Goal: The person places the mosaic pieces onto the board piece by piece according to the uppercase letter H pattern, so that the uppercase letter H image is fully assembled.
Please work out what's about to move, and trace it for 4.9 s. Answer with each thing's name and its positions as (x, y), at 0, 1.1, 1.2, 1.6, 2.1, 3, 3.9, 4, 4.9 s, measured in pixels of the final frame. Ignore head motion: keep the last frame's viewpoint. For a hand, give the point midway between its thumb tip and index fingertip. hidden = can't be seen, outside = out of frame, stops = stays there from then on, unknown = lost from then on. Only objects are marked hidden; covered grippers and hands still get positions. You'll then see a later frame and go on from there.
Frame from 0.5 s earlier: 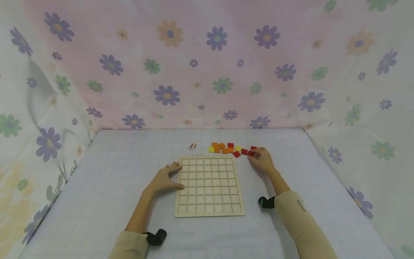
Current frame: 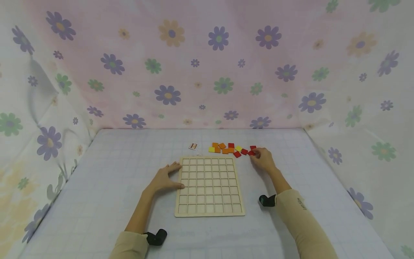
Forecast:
red square mosaic tile: (251, 153) (238, 154) (233, 155) (211, 158) (198, 163) (195, 164) (198, 164) (198, 164) (193, 164)
right hand: (256, 154) (243, 156) (236, 157) (213, 161) (201, 165) (197, 165) (200, 165) (200, 165) (195, 164)

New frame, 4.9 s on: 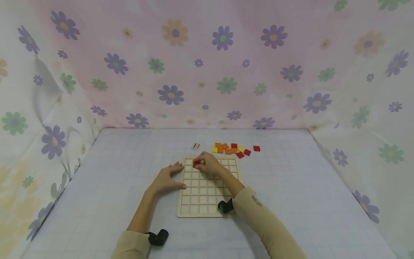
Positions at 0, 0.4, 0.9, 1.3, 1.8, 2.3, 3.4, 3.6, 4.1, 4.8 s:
right hand: (198, 164) (201, 166) (200, 163) (199, 167) (198, 169) (197, 169) (244, 156) stops

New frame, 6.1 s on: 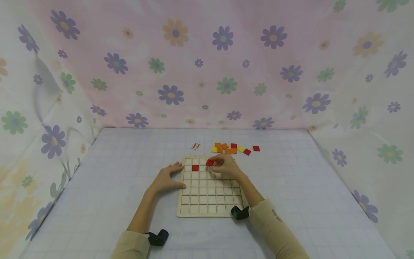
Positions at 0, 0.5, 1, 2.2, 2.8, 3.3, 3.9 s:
red square mosaic tile: (210, 163) (200, 168) (197, 173) stops
right hand: (214, 165) (204, 170) (201, 174) (199, 175) (243, 152) (261, 147) (258, 149)

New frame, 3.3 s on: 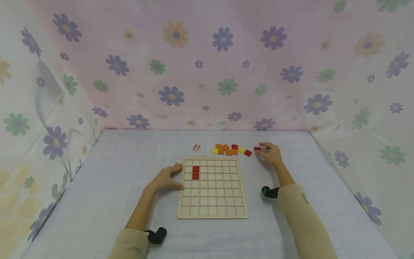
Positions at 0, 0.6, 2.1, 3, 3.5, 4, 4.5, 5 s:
red square mosaic tile: (257, 149) (258, 150) (239, 155) (208, 169) (197, 178) (195, 183) stops
right hand: (262, 148) (259, 150) (243, 157) (211, 171) (200, 180) (197, 184) stops

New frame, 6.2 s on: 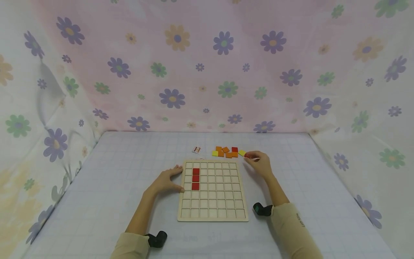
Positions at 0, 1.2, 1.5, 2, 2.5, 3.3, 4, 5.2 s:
red square mosaic tile: (248, 155) (248, 155) (249, 155) (249, 156) (249, 155) (244, 155) (235, 157) (213, 167)
right hand: (250, 157) (253, 155) (254, 156) (255, 157) (254, 157) (249, 157) (240, 158) (218, 169)

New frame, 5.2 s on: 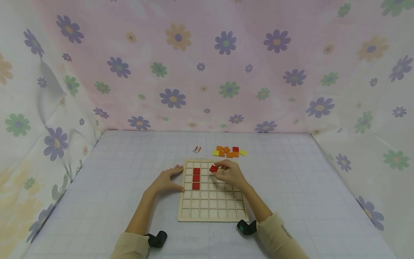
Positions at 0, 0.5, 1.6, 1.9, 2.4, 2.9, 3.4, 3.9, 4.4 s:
red square mosaic tile: (213, 168) (206, 174) (195, 188) (194, 194) stops
right hand: (219, 171) (210, 176) (199, 190) (198, 191) (194, 193) (193, 196) (194, 198) (196, 196) (200, 197)

